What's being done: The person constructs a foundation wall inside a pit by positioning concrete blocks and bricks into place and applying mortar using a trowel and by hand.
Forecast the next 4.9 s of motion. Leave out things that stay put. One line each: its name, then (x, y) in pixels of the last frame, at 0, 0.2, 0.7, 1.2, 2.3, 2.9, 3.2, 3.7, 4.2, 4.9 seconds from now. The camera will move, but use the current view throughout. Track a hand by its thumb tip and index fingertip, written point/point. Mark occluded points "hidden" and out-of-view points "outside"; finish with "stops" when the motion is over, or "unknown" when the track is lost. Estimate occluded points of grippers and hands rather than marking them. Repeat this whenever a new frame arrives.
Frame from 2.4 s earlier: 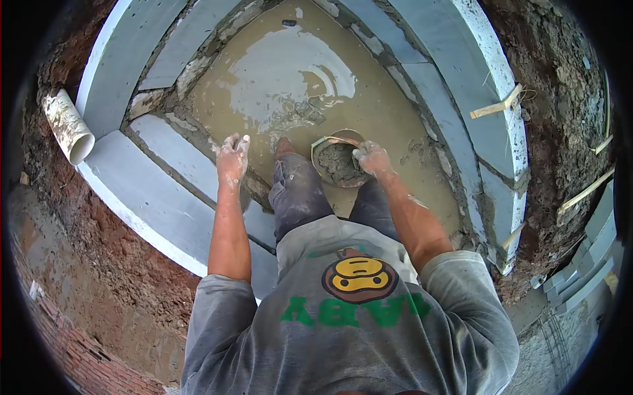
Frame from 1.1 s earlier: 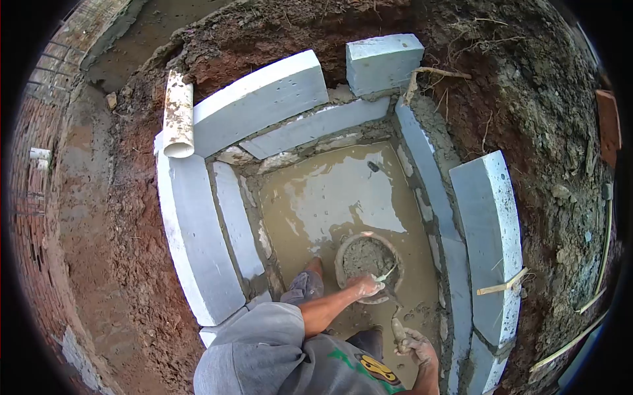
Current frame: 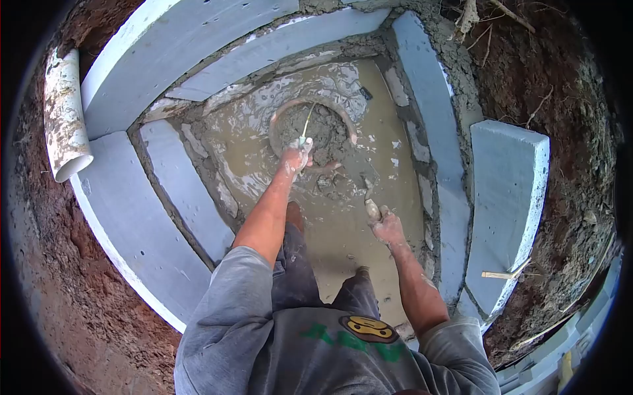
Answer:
mason's trowel: (363, 178) (350, 183) (338, 174) (322, 166) (366, 140) (314, 133) (349, 127) stops
left hand: (312, 141)/(309, 145) (305, 139)/(302, 146) (266, 130)/(260, 138) (266, 128)/(264, 136) (205, 153)/(214, 156) (293, 347)/(294, 340) outside outside outside outside
right hand: (370, 220)/(380, 211) (355, 215)/(370, 207) (333, 190)/(347, 187) (310, 173)/(316, 175) (387, 233)/(396, 229) (315, 142)/(325, 127) (342, 158)/(340, 138) (228, 375)/(214, 360) outside outside

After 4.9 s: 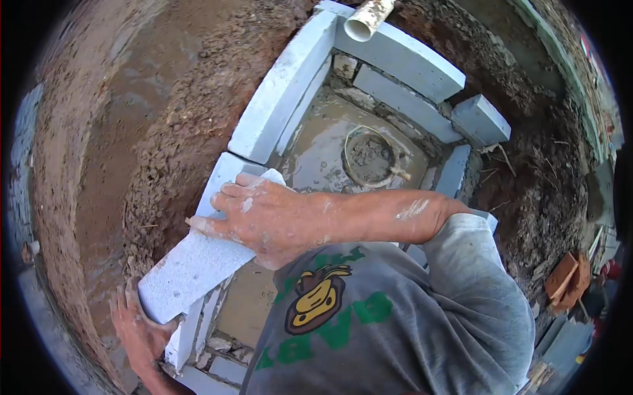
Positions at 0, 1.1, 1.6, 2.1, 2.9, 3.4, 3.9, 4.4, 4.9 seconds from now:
large grey concrete block: (203, 255) (431, 182) (443, 185) (434, 179) (441, 162) (431, 175) (448, 222) (502, 296) (526, 335)
left hand: (167, 323)/(128, 282) (462, 154)/(473, 160) (457, 150)/(457, 135) (451, 169)/(450, 177) (463, 164)/(462, 172) (448, 160)/(439, 175) (447, 212)/(437, 224) (493, 288)/(485, 285) (520, 331)/(513, 326)
right hand: (259, 248)/(205, 220) (459, 211)/(480, 202) (464, 213)/(482, 208) (468, 208)/(487, 203) (474, 199)/(494, 195) (465, 215)/(482, 210) (443, 310)/(478, 298) (487, 372)/(519, 360) (513, 387)/(534, 375)

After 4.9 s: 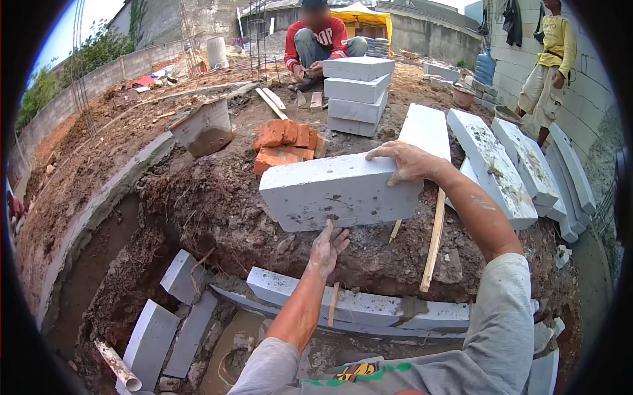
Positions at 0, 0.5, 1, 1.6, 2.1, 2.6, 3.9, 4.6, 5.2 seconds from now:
large grey concrete block: (341, 193) (349, 182) (347, 183) (348, 184) (348, 183) (338, 170) hidden hidden hidden
left hand: (329, 222)/(334, 223) (335, 176)/(324, 152) (336, 177)/(324, 156) (299, 198)/(284, 194) (291, 176)/(295, 181) (276, 161)/(283, 170) (259, 169)/(259, 170) (234, 388)/(241, 388) (230, 394)/(236, 394)
right hand: (397, 186)/(372, 159) (385, 158)/(374, 144) (369, 154)/(375, 155) (400, 189)/(417, 182) (401, 185)/(408, 184) (396, 166)/(394, 167) (317, 156)/(323, 148) (271, 358)/(270, 350) (273, 357)/(274, 349)

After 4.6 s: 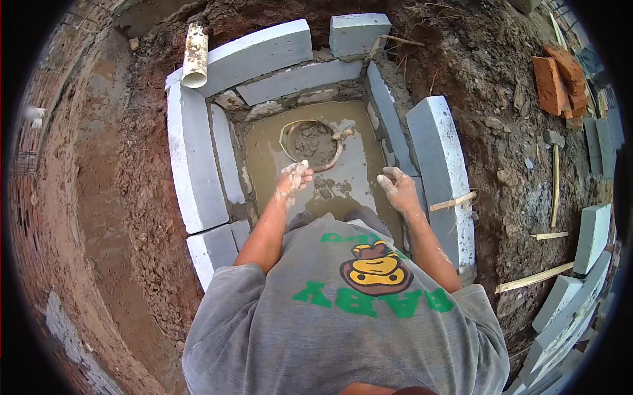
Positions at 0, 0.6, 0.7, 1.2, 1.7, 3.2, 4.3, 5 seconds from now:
red brick piece: hidden hidden hidden hidden (557, 79) (332, 48) (324, 44) (324, 44)
left hand: (305, 162)/(308, 167) (293, 163)/(296, 167) (306, 158)/(308, 163) (365, 139)/(362, 143) (346, 150)/(341, 151) (312, 58)/(320, 65) (315, 48)/(322, 48) (316, 49)/(323, 48)
right hand: (381, 179)/(387, 171) (385, 181)/(391, 175) (402, 174)/(406, 169) (549, 117)/(557, 117) (546, 75)/(557, 72) (325, 42)/(337, 34) (323, 35)/(320, 21) (325, 34)/(322, 21)

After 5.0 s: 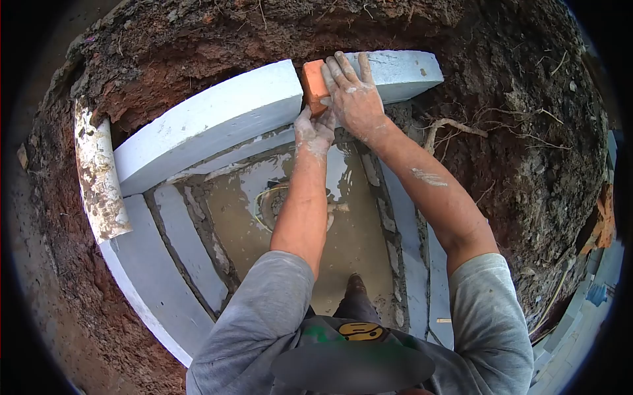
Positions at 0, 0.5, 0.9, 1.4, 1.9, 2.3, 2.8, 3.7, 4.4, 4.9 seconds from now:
mason's trowel: (337, 207) (337, 207) (337, 207) (327, 220) (317, 231) (303, 221) (311, 224) (357, 77) (348, 103) (346, 104)
red brick piece: (315, 86) (312, 87) (314, 104) stops
left hand: (306, 105)/(317, 102) (300, 122)/(307, 124) (318, 88)/(313, 69) (319, 86)/(311, 73) (328, 95)/(323, 74) (325, 94)/(321, 74) (323, 94)/(318, 75) (313, 93)/(307, 65) (312, 93)/(309, 65) (315, 92)/(316, 67)
right hand: (331, 96)/(327, 65) (328, 95)/(326, 63) (320, 99)/(323, 64) (329, 196)/(330, 179) (318, 238)/(323, 234) (302, 237)/(303, 237) (323, 252)/(326, 252) (331, 158)/(359, 141) (326, 177)/(347, 162) (326, 172)/(343, 161)

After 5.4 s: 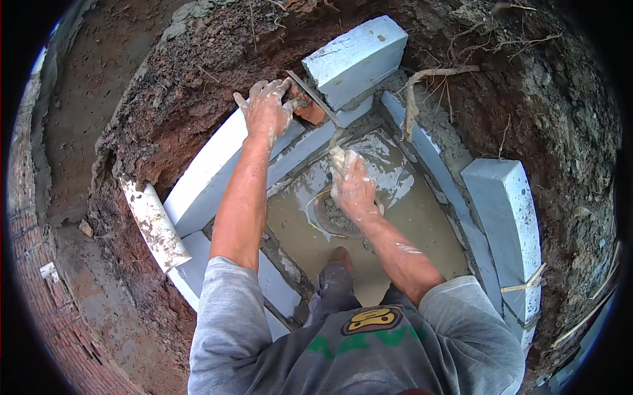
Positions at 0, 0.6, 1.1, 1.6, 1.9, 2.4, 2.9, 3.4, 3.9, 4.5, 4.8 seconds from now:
mason's trowel: (320, 107) (327, 113) (330, 114) (325, 112) (325, 109) (364, 180) (365, 212) (357, 215) (358, 200) (318, 76) (308, 84)
right hand: (339, 173)/(347, 160) (346, 176)/(355, 163) (348, 177)/(358, 162) (342, 171)/(350, 159) (340, 167)/(350, 156) (371, 225)/(382, 216) (367, 220)/(370, 214) (362, 223)/(361, 217) (382, 238)/(388, 228) (326, 161)/(338, 138) (321, 166)/(333, 145)

